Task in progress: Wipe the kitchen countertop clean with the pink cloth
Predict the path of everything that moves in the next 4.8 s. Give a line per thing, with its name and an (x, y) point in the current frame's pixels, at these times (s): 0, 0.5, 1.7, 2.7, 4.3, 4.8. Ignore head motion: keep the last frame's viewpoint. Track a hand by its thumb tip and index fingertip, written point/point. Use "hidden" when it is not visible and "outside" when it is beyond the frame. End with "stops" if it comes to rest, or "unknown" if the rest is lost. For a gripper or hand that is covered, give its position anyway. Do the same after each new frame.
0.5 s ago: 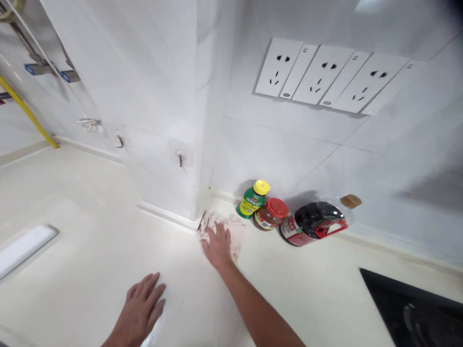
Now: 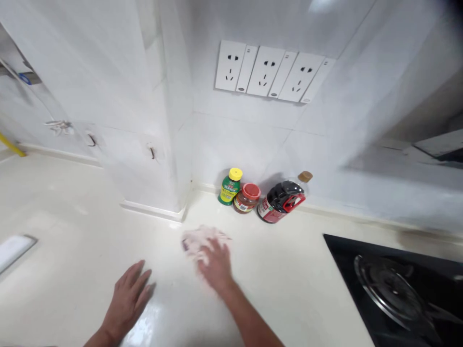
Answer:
pink cloth: (205, 247) (308, 290) outside outside hidden outside
left hand: (147, 287)/(149, 272) (151, 286)/(150, 272) (152, 281)/(152, 269) (89, 268)/(98, 257) unknown
right hand: (199, 261)/(199, 250) (286, 277)/(284, 268) outside/(331, 343) outside/(180, 332) unknown

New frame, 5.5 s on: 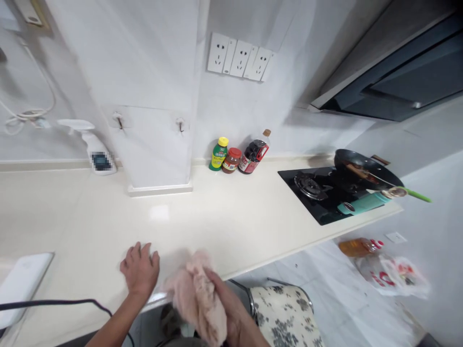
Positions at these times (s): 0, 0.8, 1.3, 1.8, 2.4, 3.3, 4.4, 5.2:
pink cloth: (198, 297) (167, 258) (264, 225) (209, 192) (196, 179) (119, 228) (165, 241) (193, 210)
left hand: (153, 253)/(148, 246) (150, 255)/(148, 247) (151, 255)/(147, 248) (151, 258)/(148, 251) (151, 259)/(147, 251) (151, 259)/(147, 250) (149, 258)/(145, 250) (222, 225)/(211, 210)
right hand: (203, 268)/(186, 283) (165, 291)/(163, 269) (260, 230)/(265, 226) (211, 200)/(213, 194) (197, 186)/(194, 183) (127, 238)/(120, 228) (177, 242)/(171, 242) (234, 211)/(236, 204)

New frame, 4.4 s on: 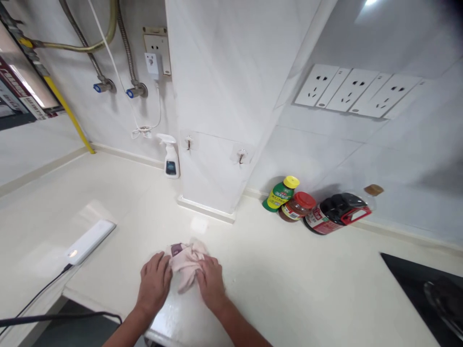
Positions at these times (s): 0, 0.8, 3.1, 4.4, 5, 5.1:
pink cloth: (188, 261) (228, 242) (164, 219) (132, 252) (216, 311) (222, 309)
left hand: (169, 270)/(170, 258) (256, 284)/(248, 253) (170, 220)/(165, 213) (138, 264)/(136, 252) outside/(225, 329) outside/(233, 324)
right hand: (198, 270)/(193, 266) (280, 273)/(286, 263) unknown

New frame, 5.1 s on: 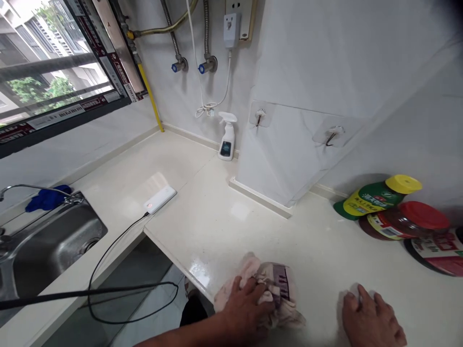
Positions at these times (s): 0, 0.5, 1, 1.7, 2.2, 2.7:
pink cloth: (263, 291) (182, 222) (203, 256) (212, 264) (282, 325) outside
left hand: (268, 335)/(274, 310) (187, 231)/(186, 221) (212, 283)/(210, 268) (192, 240)/(195, 234) (221, 235)/(221, 228) (232, 248)/(234, 237)
right hand: (353, 296)/(360, 287) (354, 297)/(361, 289) (355, 298)/(361, 289) (188, 296)/(190, 263) outside/(273, 336) outside

